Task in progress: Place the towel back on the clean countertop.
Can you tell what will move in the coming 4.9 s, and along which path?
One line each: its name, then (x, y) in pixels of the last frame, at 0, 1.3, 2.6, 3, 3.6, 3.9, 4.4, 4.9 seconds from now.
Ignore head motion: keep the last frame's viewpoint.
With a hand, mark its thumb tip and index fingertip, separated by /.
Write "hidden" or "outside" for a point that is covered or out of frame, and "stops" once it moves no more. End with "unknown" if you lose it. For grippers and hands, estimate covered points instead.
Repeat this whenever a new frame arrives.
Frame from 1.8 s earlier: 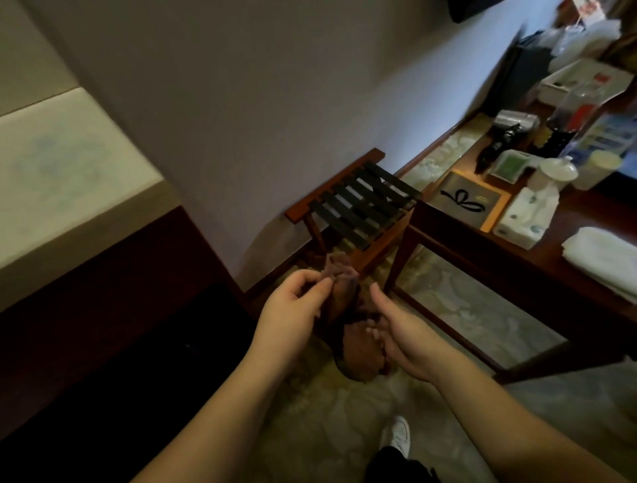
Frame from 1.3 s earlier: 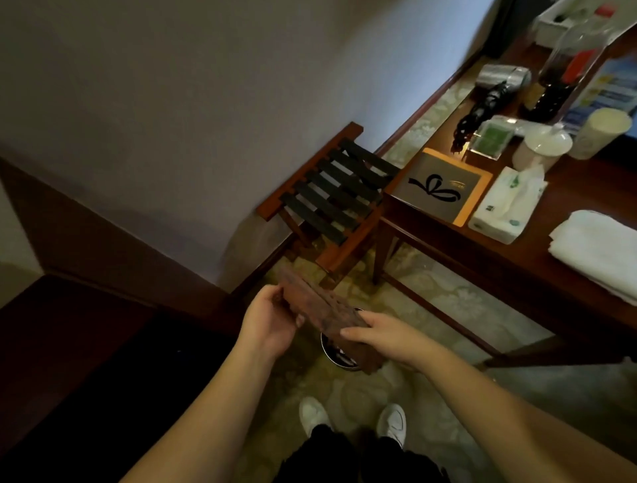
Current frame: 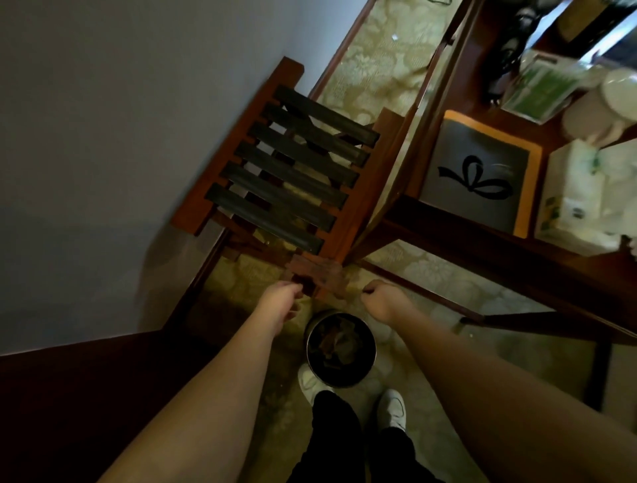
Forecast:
left hand: (300, 286)/(300, 285) outside outside unknown
right hand: (363, 291)/(364, 287) outside outside unknown

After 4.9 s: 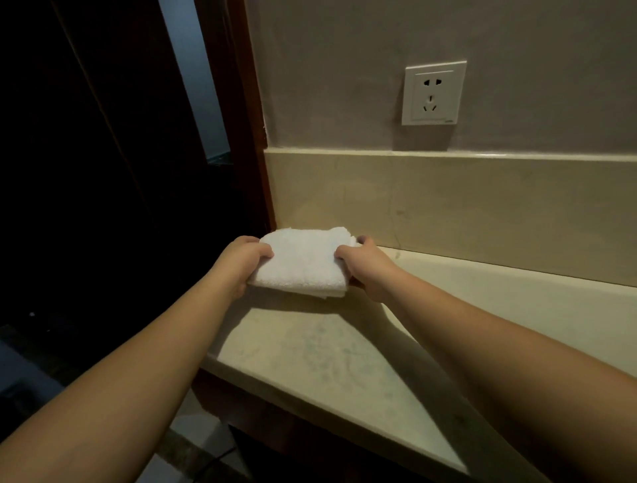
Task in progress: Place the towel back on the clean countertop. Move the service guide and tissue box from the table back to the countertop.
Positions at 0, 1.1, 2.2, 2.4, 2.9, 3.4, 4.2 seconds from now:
folded white towel: (304, 261) (285, 242) hidden hidden hidden hidden hidden
left hand: (272, 252)/(271, 245) (265, 234)/(263, 227) outside unknown
right hand: (336, 252)/(355, 237) (305, 243)/(319, 236) unknown

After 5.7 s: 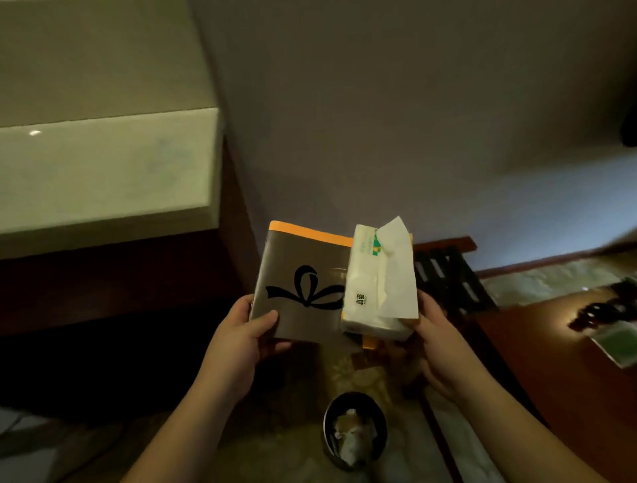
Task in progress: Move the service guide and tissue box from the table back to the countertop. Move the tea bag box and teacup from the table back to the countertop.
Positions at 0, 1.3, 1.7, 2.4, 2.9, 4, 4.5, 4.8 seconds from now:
brown and orange service guide: (311, 287) outside outside outside outside outside stops
white soft tissue pack: (380, 282) outside outside outside outside outside stops
left hand: (276, 309)/(273, 293) outside outside outside outside outside (260, 371)/(267, 360) (340, 381)/(341, 376)
right hand: (397, 308)/(399, 282) outside outside outside outside (5, 308)/(27, 288) (303, 428)/(313, 411) (393, 463)/(403, 446)

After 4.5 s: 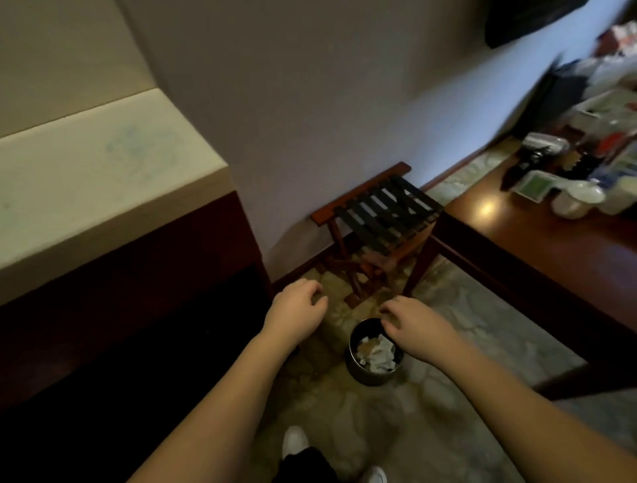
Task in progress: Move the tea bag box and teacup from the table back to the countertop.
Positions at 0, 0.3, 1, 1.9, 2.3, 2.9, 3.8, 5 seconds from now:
clear box of green tea bags: (535, 185) (535, 185) (535, 185) (545, 184) (539, 190) (497, 181) (242, 355) outside
white lidded teacup: (577, 199) (577, 199) (577, 199) (589, 190) (591, 193) (553, 168) (314, 279) outside
left hand: (328, 291)/(324, 286) (382, 281)/(378, 280) (490, 197)/(489, 198) (541, 186)/(550, 169) (536, 193)/(537, 182) (503, 188)/(487, 171) (258, 364)/(220, 325) outside
right hand: (379, 315)/(377, 305) (443, 314)/(442, 305) (563, 243)/(565, 245) (573, 205)/(566, 210) (584, 203)/(574, 211) (554, 184)/(544, 192) (331, 282)/(329, 302) outside

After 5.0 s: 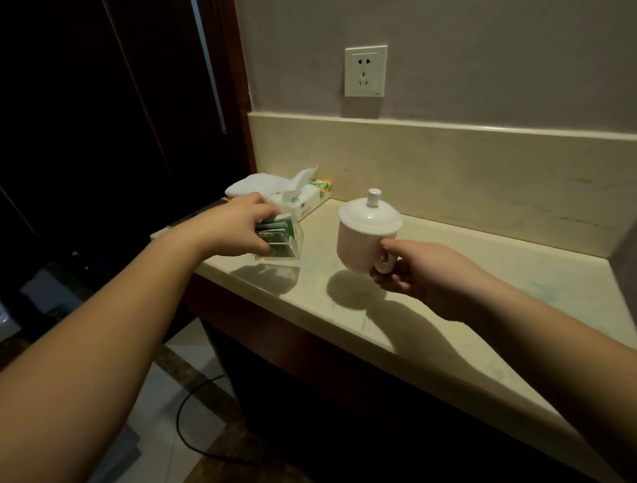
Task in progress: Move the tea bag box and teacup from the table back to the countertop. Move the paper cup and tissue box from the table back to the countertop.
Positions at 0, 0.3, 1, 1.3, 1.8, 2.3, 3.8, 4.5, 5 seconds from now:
clear box of green tea bags: (279, 237) (266, 227) (269, 217) (271, 216) (271, 213) stops
white lidded teacup: (368, 234) (349, 214) (335, 194) (336, 191) (336, 189) stops
left hand: (275, 248)/(285, 213) (262, 231)/(274, 206) (265, 217)/(277, 202) (268, 215)/(280, 201) (266, 213)/(279, 183) (312, 253)/(318, 246) unknown
right hand: (384, 245)/(376, 261) (353, 228)/(347, 232) (326, 203)/(320, 203) (321, 191)/(320, 199) (320, 179)/(329, 198) (378, 296)/(384, 292) unknown

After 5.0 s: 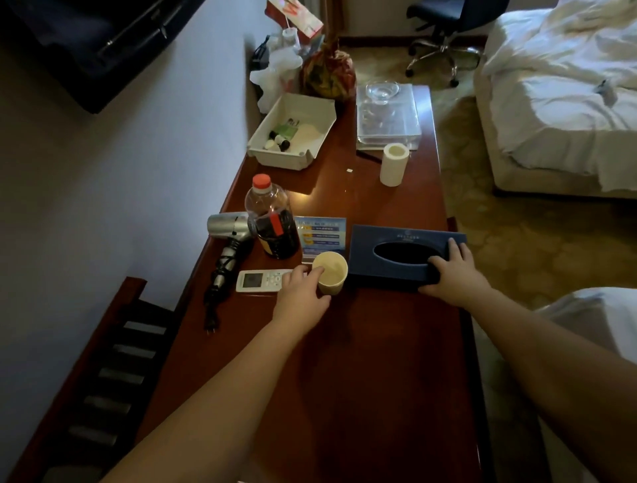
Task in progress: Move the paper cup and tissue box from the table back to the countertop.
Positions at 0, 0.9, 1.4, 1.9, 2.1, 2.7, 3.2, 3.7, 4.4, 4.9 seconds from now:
paper cup: (329, 273) (271, 372) outside hidden hidden hidden hidden hidden hidden hidden
dark blue tissue box: (406, 258) (394, 327) outside hidden hidden hidden hidden hidden hidden hidden
left hand: (327, 291)/(319, 261) (266, 398)/(265, 382) outside unknown
right hand: (418, 286)/(430, 258) (408, 366)/(421, 326) outside unknown

